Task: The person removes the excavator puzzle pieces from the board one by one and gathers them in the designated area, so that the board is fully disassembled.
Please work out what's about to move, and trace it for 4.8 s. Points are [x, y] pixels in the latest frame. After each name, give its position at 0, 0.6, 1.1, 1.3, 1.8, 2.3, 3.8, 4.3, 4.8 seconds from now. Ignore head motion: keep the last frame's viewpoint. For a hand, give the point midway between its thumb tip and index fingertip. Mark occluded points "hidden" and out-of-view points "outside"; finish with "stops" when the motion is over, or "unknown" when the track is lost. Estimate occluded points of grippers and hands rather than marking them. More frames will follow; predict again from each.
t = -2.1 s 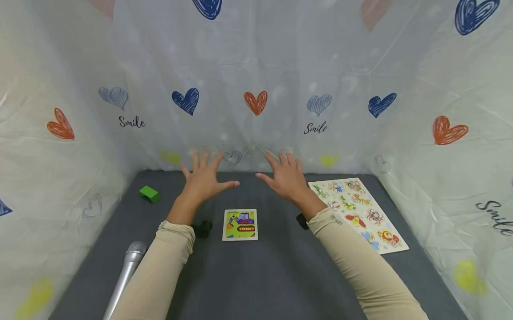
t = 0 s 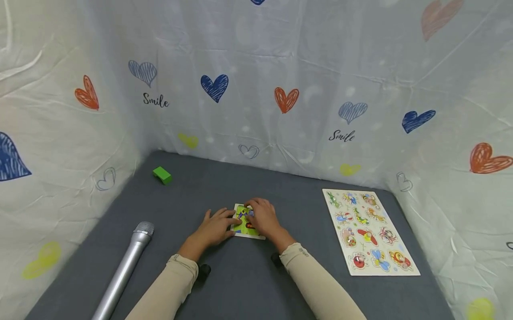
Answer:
green corner puzzle piece with excavator arm: [241, 212] [243, 213] [259, 205] [274, 207] [281, 214] stops
right hand: [243, 211] [243, 212] [259, 205] [274, 205] [281, 210] [278, 208] [246, 212] [249, 209] [249, 209]

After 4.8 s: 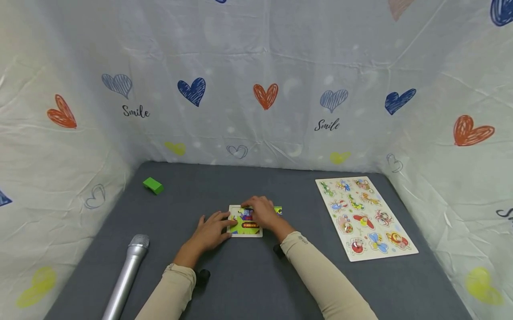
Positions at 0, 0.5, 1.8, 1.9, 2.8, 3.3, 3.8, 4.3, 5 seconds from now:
green and blue edge puzzle piece: [245, 212] [245, 212] [249, 208] [254, 206] [289, 210] stops
right hand: [245, 209] [243, 210] [246, 206] [252, 204] [287, 206] [282, 205] [251, 213] [250, 216] [251, 208]

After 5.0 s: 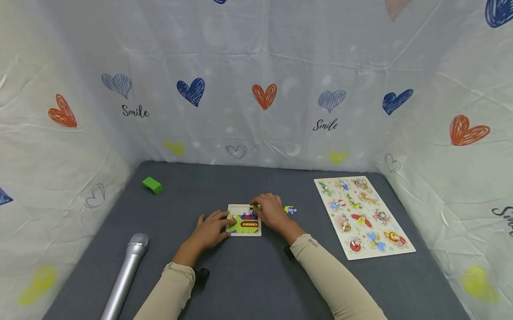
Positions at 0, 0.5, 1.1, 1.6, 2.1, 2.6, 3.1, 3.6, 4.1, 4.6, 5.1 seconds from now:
green corner puzzle piece with cab window: [255, 209] [263, 204] [303, 208] stops
green edge puzzle piece with orange bucket: [236, 219] [236, 219] [236, 219] [236, 219] [236, 219] [236, 218] [237, 218] [240, 217] [267, 214] [278, 221] [277, 222]
right hand: [249, 208] [260, 202] [300, 204] [300, 205] [264, 209] [237, 218] [236, 217] [237, 213] [267, 211] [278, 216] [264, 213]

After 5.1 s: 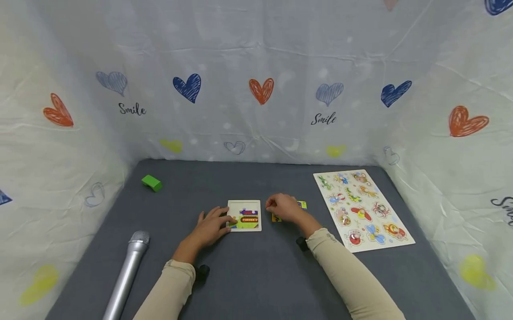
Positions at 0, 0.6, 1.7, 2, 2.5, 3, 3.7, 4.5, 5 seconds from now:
purple and orange center puzzle piece: [245, 215] [245, 215] [250, 208] [279, 209] [292, 217] stops
purple and orange edge puzzle piece: [254, 215] [254, 215] [254, 215] [254, 215] [254, 215] [254, 215] [254, 215] [253, 215] [289, 207]
right hand: [264, 209] [243, 212] [250, 204] [277, 206] [290, 209] [279, 205] [252, 216] [253, 214] [290, 206]

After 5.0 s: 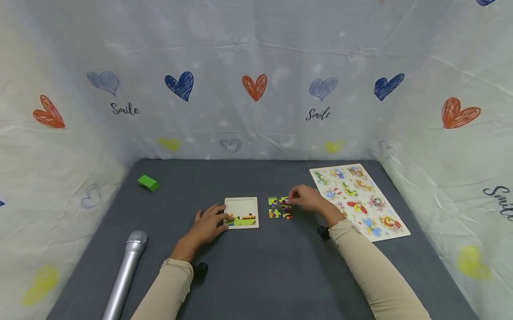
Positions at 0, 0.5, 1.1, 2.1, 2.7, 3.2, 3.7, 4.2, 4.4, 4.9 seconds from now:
purple and orange edge puzzle piece: [285, 204] [301, 211] stops
green corner puzzle piece with blue patch: [232, 223] [232, 223] [232, 223] [232, 220] [230, 221] [252, 215] [275, 224] stops
right hand: [286, 203] [302, 208] [291, 205] [231, 217] [228, 215] [251, 210] [273, 216] [266, 215] [251, 215] [242, 219]

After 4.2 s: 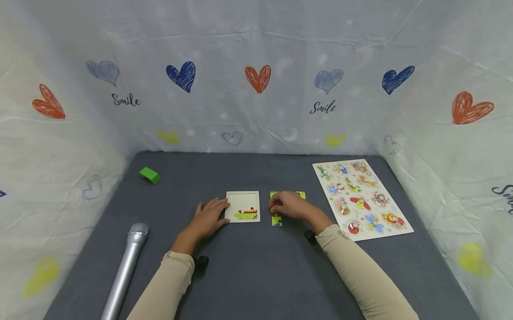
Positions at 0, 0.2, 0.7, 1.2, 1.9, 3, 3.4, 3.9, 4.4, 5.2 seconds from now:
green edge puzzle piece with excavator track: [242, 215] [242, 215] [242, 216] [242, 214] [254, 213] [292, 221] stops
green corner puzzle piece with excavator track: [252, 214] [252, 214] [252, 214] [252, 214] [252, 214] [252, 214] [252, 214] [252, 214] [252, 214] [294, 215]
right hand: [268, 210] [253, 210] [243, 213] [243, 213] [256, 210] [292, 214] [271, 208] [251, 209] [249, 208] [289, 207]

